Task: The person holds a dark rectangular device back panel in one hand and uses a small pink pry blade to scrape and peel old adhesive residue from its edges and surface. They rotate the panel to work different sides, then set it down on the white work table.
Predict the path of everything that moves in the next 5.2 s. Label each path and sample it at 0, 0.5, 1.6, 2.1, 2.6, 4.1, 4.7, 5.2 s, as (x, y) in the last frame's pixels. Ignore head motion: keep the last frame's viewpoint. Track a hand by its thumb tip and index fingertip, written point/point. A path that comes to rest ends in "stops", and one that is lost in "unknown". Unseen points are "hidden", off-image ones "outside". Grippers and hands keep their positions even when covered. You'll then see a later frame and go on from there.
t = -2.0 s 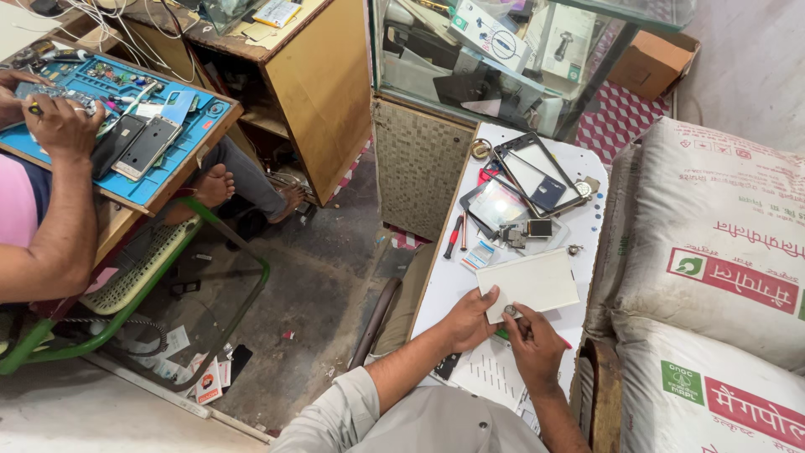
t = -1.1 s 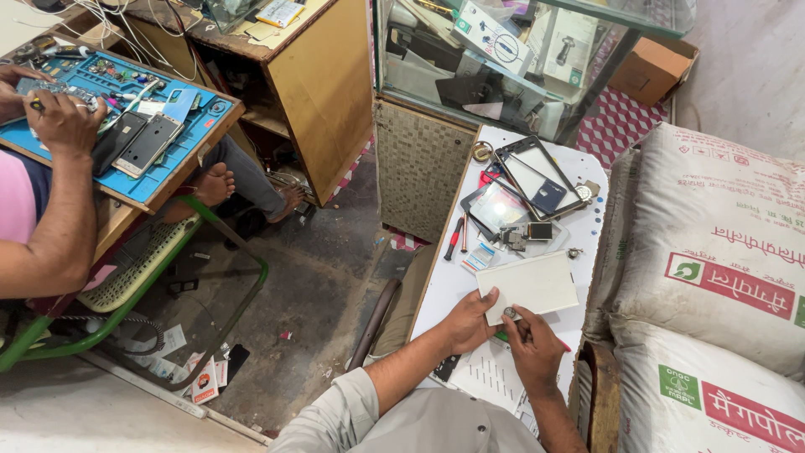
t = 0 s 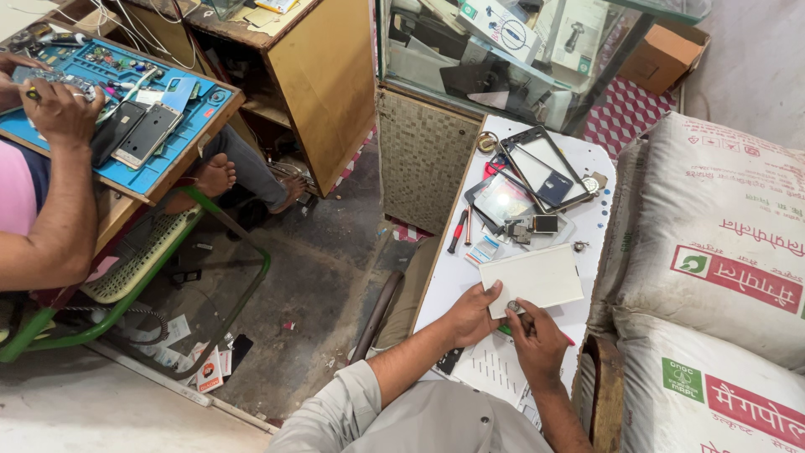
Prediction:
rectangular panel, white front and dark metal back: (531, 279) (531, 279) (533, 280) (533, 280) (533, 280) (528, 270) (521, 264) (524, 261)
small thin metal pry blade: (521, 315) (521, 314) (524, 315) (532, 317) (537, 315) (537, 315) (544, 314) (568, 296)
left hand: (509, 265)/(532, 270) (508, 265)/(533, 269) (510, 267)/(534, 269) (509, 268)/(534, 270) (509, 267)/(532, 268) (500, 261)/(527, 264) (483, 249)/(530, 257) (486, 245)/(532, 256)
right hand: (504, 304)/(517, 289) (504, 304)/(517, 289) (508, 303)/(520, 290) (514, 301)/(525, 290) (520, 299)/(530, 288) (521, 297)/(535, 286) (530, 298)/(544, 286) (555, 281)/(569, 275)

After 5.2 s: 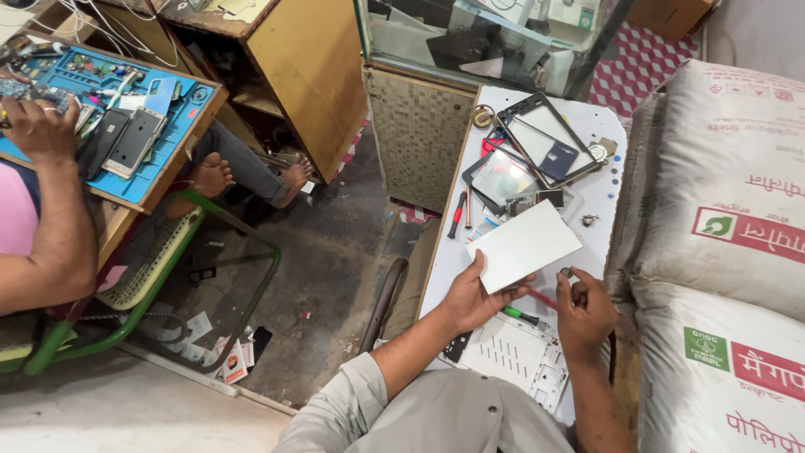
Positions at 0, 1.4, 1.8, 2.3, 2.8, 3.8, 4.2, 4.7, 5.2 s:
rectangular panel, white front and dark metal back: (523, 247) (523, 251) (525, 252) (526, 253) (526, 254) (533, 257) (536, 263) (534, 264) (540, 256)
small thin metal pry blade: (572, 281) (553, 286) (553, 285) (553, 285) (550, 284) (565, 314) (546, 304) (540, 302) (549, 290)
left hand: (481, 233)/(532, 240) (481, 236)/(533, 243) (482, 237)/(532, 244) (484, 238)/(532, 242) (483, 237)/(531, 239) (492, 242)/(536, 247) (500, 248)/(539, 252) stops
right hand: (557, 265)/(572, 258) (534, 267)/(550, 259) (535, 267)/(551, 264) (536, 266)/(550, 268) (537, 266)/(547, 267) (564, 290)/(558, 280) (541, 291)/(536, 271) (533, 291)/(529, 269) (547, 281)/(547, 273)

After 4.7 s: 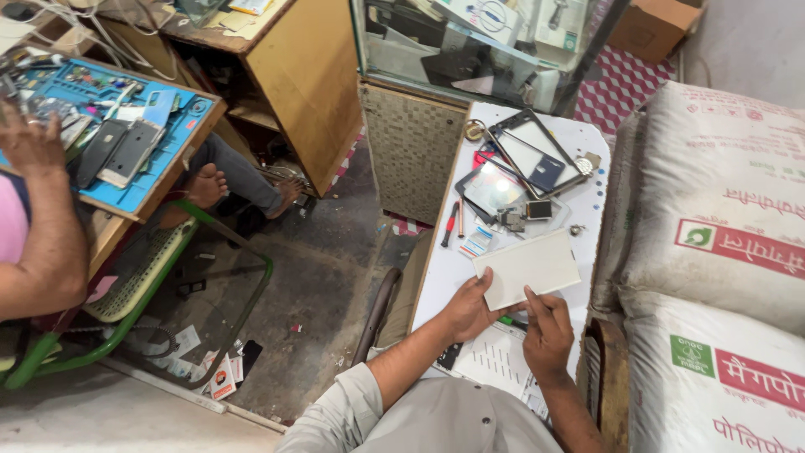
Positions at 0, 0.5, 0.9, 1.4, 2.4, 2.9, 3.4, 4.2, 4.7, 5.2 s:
rectangular panel, white front and dark metal back: (526, 269) (531, 262) (534, 260) (538, 261) (556, 281) (547, 273) (521, 253) (510, 249) stops
small thin metal pry blade: (532, 306) (541, 295) (557, 283) (543, 288) hidden hidden (583, 285) (560, 291) (530, 292) (528, 293)
left hand: (494, 253)/(529, 258) (495, 249)/(530, 259) (498, 252)/(529, 261) (501, 260)/(528, 272) (529, 300)/(533, 260) (527, 304)/(520, 254) (510, 276)/(499, 244) (473, 256)/(495, 243) (483, 260)/(494, 247) (485, 260)/(498, 248)
right hand: (526, 295)/(521, 273) (538, 287)/(538, 278) (559, 279)/(559, 265) (550, 292)/(548, 282) (563, 306)/(558, 288) (551, 299)/(565, 287) (577, 298)/(578, 283) (563, 297)/(561, 283) (536, 299)/(532, 283) (536, 298)/(532, 280)

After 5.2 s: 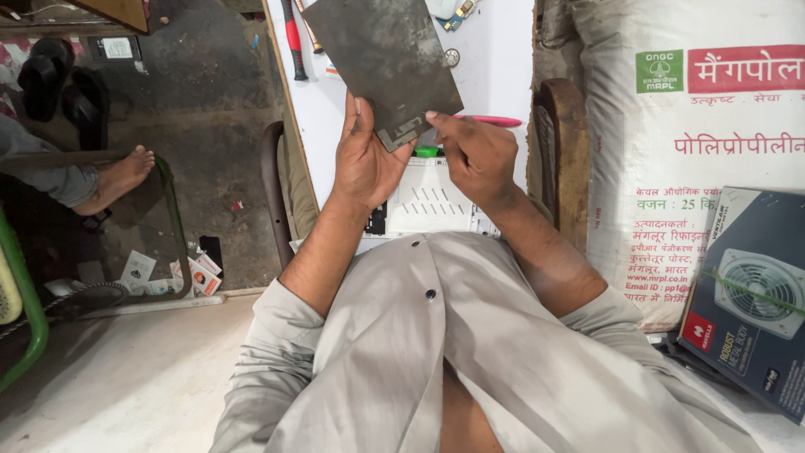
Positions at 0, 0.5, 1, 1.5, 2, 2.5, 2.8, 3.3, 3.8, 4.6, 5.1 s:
rectangular panel, white front and dark metal back: (382, 63) (387, 63) (381, 63) (390, 66) (398, 73) (413, 78) (421, 86) (432, 98) (441, 114) (430, 123) (432, 118)
small thin metal pry blade: (436, 126) hidden hidden hidden (441, 107) (415, 129) (421, 114) (447, 100) (425, 110) hidden hidden
left hand: (357, 98)/(374, 60) (359, 98)/(377, 61) (356, 98)/(395, 76) (364, 102)/(401, 82) (343, 106)/(408, 81) (356, 112)/(413, 88) (425, 163)/(429, 113) (446, 203)/(438, 123) (393, 122)/(433, 127) (365, 117)/(434, 80) (368, 118)/(433, 81)
right hand: (451, 125)/(436, 106) (451, 121)/(445, 109) (448, 123)/(442, 112) (450, 120)/(440, 108) (456, 119)/(447, 102) (430, 128)/(429, 124) (436, 122)/(433, 112) (457, 113)/(454, 91) (439, 116)/(436, 104) (438, 120)/(430, 106) (433, 124)/(424, 114)

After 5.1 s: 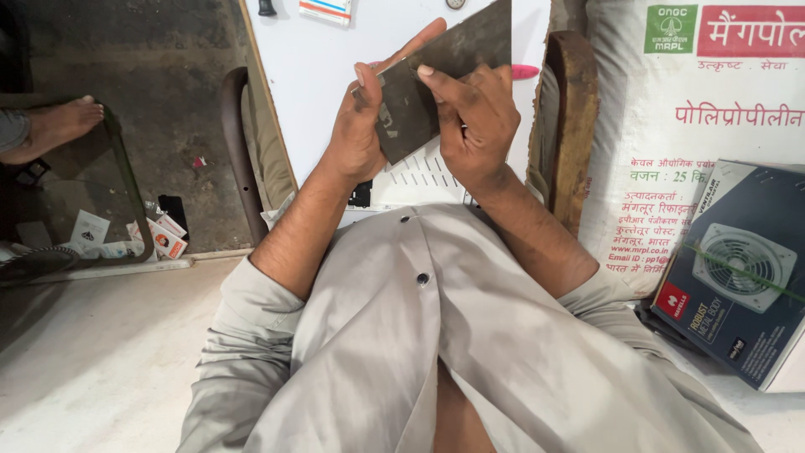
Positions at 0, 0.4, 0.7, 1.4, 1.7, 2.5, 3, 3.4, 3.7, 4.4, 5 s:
rectangular panel, white front and dark metal back: (436, 78) (439, 80) (441, 80) (447, 81) (453, 81) (462, 79) (462, 81) (461, 79) (458, 85) stops
left hand: (358, 76)/(437, 29) (358, 80)/(432, 37) (360, 82)/(434, 33) (368, 85)/(437, 40) (376, 92)/(443, 39) (390, 95)/(450, 40) (399, 103)/(450, 47) (398, 101)/(452, 45) (393, 98)/(448, 50) (397, 92)/(450, 48) (401, 92)/(449, 51)
right hand: (436, 85)/(427, 72) (438, 89)/(429, 76) (443, 85)/(434, 70) (445, 84)/(439, 69) (449, 84)/(445, 69) (458, 91)/(447, 72) (457, 93)/(452, 71) (452, 94)/(445, 79) (454, 95)/(444, 79) (454, 93)/(443, 78) (460, 87)/(452, 72)

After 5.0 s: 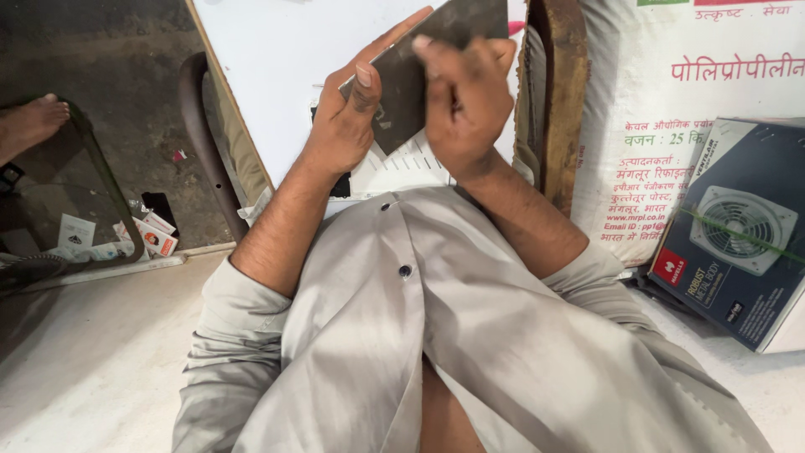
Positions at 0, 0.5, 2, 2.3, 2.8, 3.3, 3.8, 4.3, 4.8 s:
rectangular panel, white front and dark metal back: (429, 64) (431, 64) (430, 65) (439, 68) (444, 68) (444, 66) stops
small thin metal pry blade: (421, 53) (424, 47) hidden (432, 46) (437, 48) (430, 56) (427, 61) (424, 66) (444, 47)
left hand: (362, 78)/(418, 24) (366, 83)/(422, 27) (355, 87)/(420, 29) (370, 95)/(429, 31) (384, 96)/(435, 30) (391, 99)/(434, 35) (386, 100)/(427, 44) (392, 91)/(433, 35) (393, 90)/(433, 35)
right hand: (433, 64)/(421, 48) (437, 68)/(423, 46) (438, 64)/(425, 43) (443, 68)/(431, 48) (444, 69)/(435, 50) (444, 76)/(430, 50) (440, 72)/(430, 53) (449, 68)/(439, 51) (455, 65)/(447, 44)

